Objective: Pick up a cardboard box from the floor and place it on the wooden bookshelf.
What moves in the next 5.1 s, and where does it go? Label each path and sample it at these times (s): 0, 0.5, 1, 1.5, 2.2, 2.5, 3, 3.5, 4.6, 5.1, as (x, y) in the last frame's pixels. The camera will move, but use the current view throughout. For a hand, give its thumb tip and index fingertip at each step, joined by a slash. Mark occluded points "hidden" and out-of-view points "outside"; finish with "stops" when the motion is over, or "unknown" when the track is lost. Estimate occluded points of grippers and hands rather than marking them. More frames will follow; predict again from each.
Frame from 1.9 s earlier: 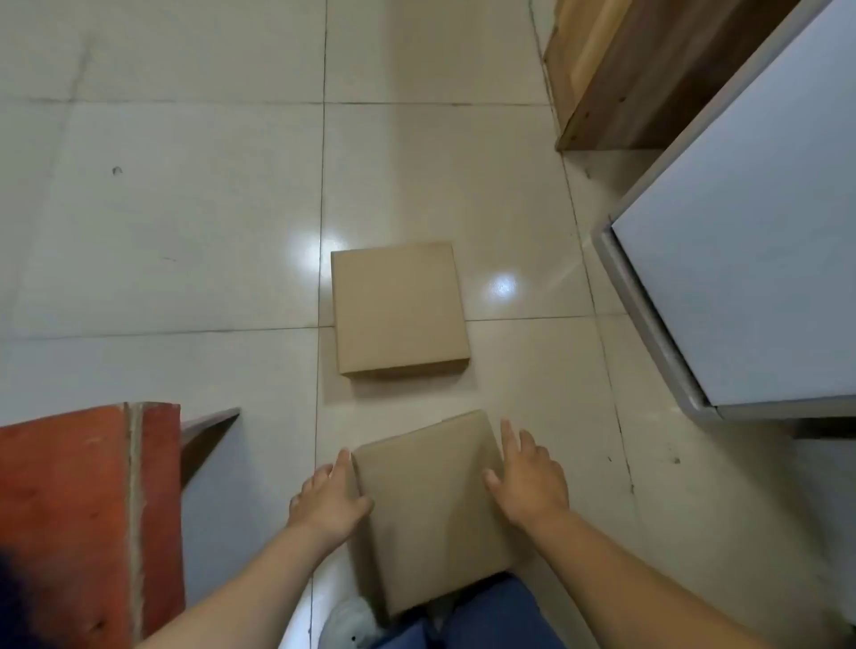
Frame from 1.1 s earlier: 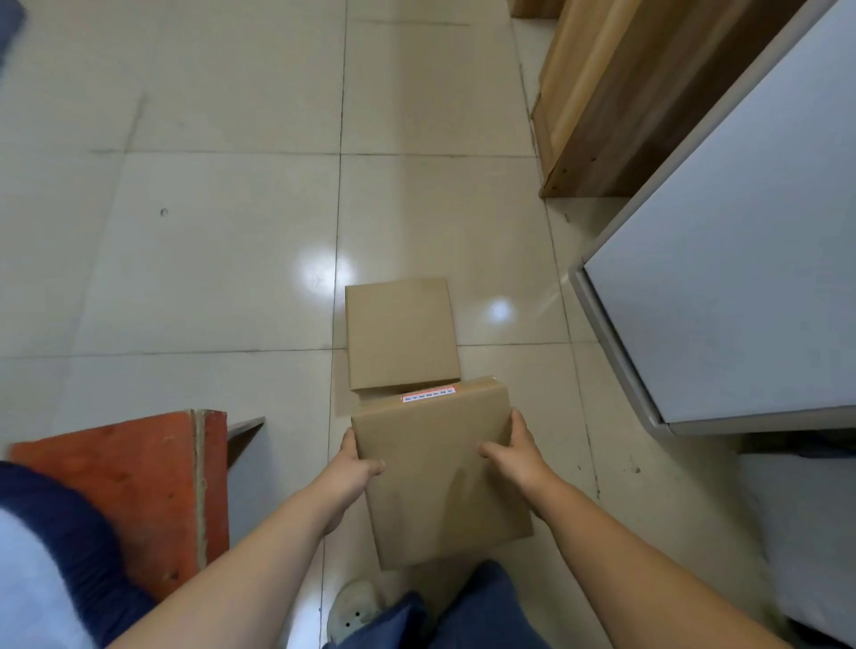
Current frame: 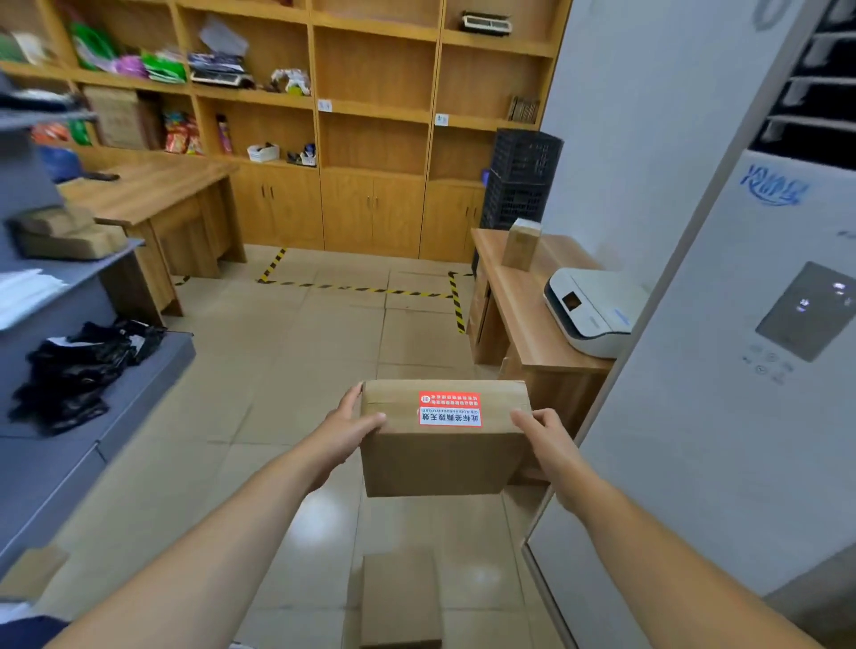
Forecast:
cardboard box labeled 菏泽: (444, 436) (449, 371) (464, 353) (431, 323) (431, 264) (455, 223) (444, 196) (384, 156) (378, 131) (352, 121)
left hand: (382, 410)/(361, 379) (383, 403)/(377, 345) (386, 355)/(337, 312) (376, 353)/(325, 320) (392, 305)/(368, 274) (425, 262)/(397, 236) (425, 235)/(401, 207) (367, 185)/(338, 158) (368, 151)/(357, 135) (342, 139)/(333, 123)
right hand: (512, 407)/(519, 417) (530, 359)/(536, 381) (542, 349)/(558, 347) (525, 341)/(535, 326) (481, 308)/(488, 291) (497, 261)/(503, 234) (473, 232)/(488, 205) (403, 186)/(420, 166) (393, 150)/(397, 136) (365, 138)/(369, 127)

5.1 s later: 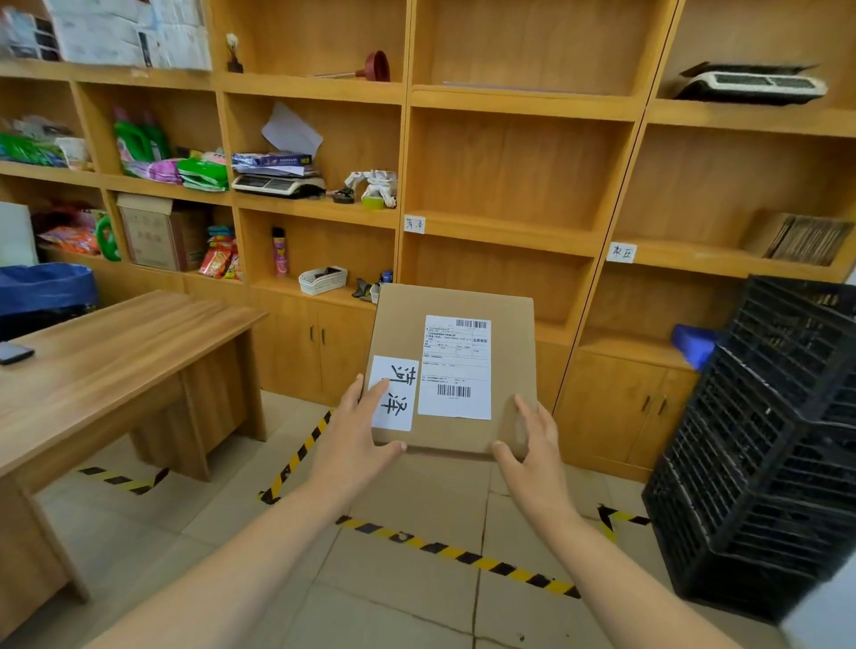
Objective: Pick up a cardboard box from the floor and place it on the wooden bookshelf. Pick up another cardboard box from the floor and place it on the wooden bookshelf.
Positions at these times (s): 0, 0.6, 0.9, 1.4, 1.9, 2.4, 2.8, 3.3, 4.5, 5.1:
cardboard box labeled 菏泽: (452, 371) (432, 301) (436, 262) (425, 247) (423, 216) (432, 192) (434, 194) (432, 196) (423, 198) hidden
left hand: (405, 438)/(384, 375) (401, 339)/(383, 296) (413, 295)/(396, 260) (405, 269)/(393, 242) (402, 236)/(395, 213) (416, 210)/(416, 197) (419, 208)/(418, 194) (416, 205)/(418, 194) (454, 222)/(461, 210) (502, 267)/(514, 256)
right hand: (494, 439)/(515, 392) (454, 340)/(466, 314) (456, 295)/(465, 275) (438, 274)/(446, 258) (432, 242)/(439, 229) (438, 216)/(447, 202) (440, 210)/(449, 198) (439, 203)/(448, 196) (465, 226)/(477, 214) (512, 266)/(530, 257)

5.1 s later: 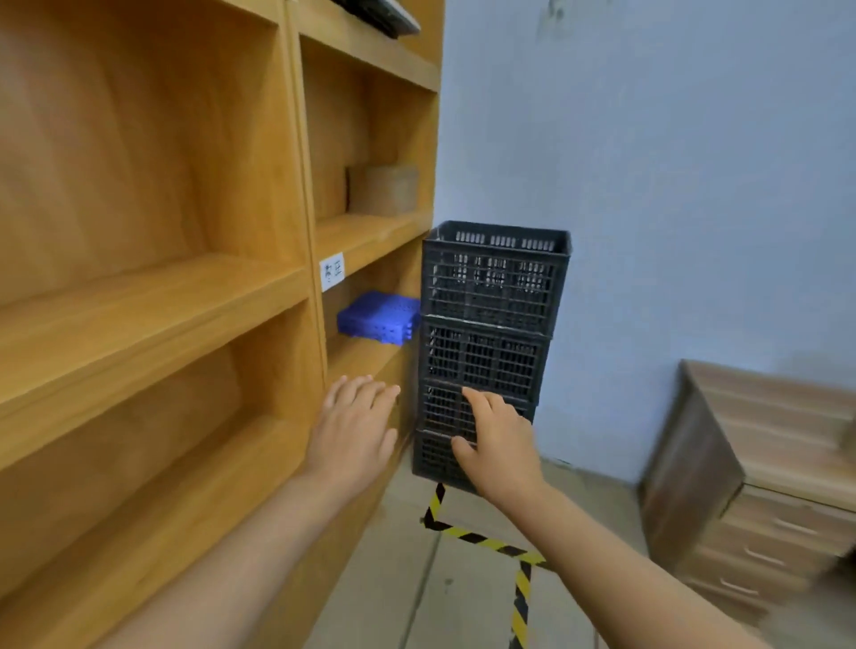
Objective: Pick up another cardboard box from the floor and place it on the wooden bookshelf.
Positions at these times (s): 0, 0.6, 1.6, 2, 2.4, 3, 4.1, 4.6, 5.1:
left hand: (388, 449)/(392, 401) (711, 456)/(707, 420) outside outside outside outside outside outside outside
right hand: (455, 431)/(462, 381) (793, 496)/(799, 454) outside outside outside outside unknown

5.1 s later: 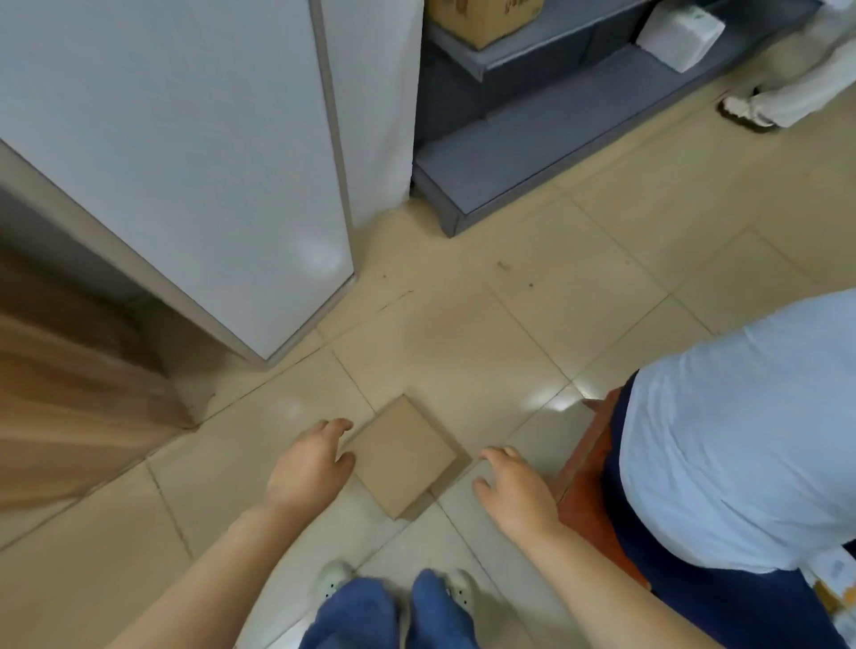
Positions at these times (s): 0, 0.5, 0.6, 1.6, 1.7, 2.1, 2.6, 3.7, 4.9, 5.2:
cardboard box labeled 枣庄: (400, 456) (400, 456) (400, 456) (390, 459) (386, 456) (342, 419) (155, 446) outside hidden hidden
left hand: (348, 447)/(348, 416) (357, 443)/(351, 420) (360, 443)/(354, 421) (349, 459)/(333, 430) (342, 460)/(325, 430) (268, 452)/(254, 411) outside unknown
right hand: (476, 471)/(477, 444) (431, 472)/(433, 454) (429, 473)/(432, 455) (421, 455)/(423, 455) (419, 449)/(421, 448) (392, 406)/(395, 401) (235, 338)/(263, 355) outside unknown

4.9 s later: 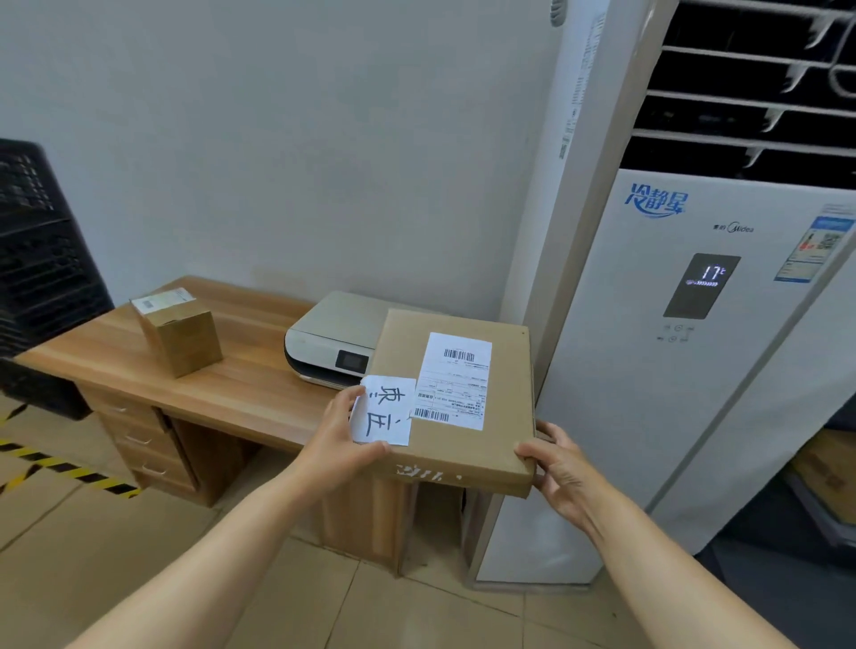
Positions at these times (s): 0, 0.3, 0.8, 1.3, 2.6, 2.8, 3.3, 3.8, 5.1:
cardboard box labeled 枣庄: (451, 399) (455, 398) (423, 482) (452, 483) (394, 363) (358, 367) (168, 363) outside outside
left hand: (391, 443)/(369, 384) (391, 441)/(355, 367) (413, 423)/(423, 352) (389, 467)/(407, 388) (351, 422)/(302, 378) (318, 438)/(261, 385) (138, 444)/(74, 389) outside outside
right hand: (509, 450)/(522, 424) (516, 425)/(537, 380) (482, 431)/(468, 339) (488, 446)/(427, 344) (439, 437)/(481, 354) (405, 439)/(439, 357) (235, 420)/(254, 343) (28, 381)/(45, 319) outside

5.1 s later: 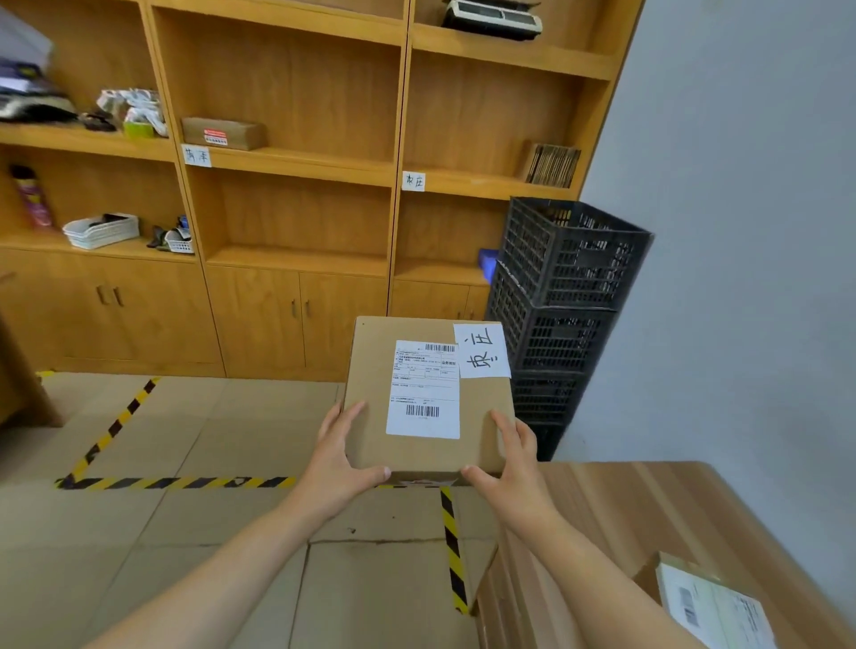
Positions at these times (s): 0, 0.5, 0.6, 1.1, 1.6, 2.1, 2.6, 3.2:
cardboard box labeled 枣庄: (428, 397) (389, 296) (390, 291) (413, 254) (434, 212) (432, 177) (437, 149) (437, 152)
left hand: (391, 467)/(364, 397) (362, 337)/(348, 296) (364, 329)/(351, 290) (392, 282)/(380, 253) (419, 235)/(407, 212) (417, 199)/(410, 177) (422, 171)/(419, 150) (419, 166)/(421, 148)
right hand: (463, 465)/(490, 404) (408, 337)/(432, 305) (407, 329)/(431, 299) (427, 283)/(445, 262) (448, 236)/(461, 218) (442, 199)/(455, 182) (447, 174)/(456, 157) (449, 163)/(454, 151)

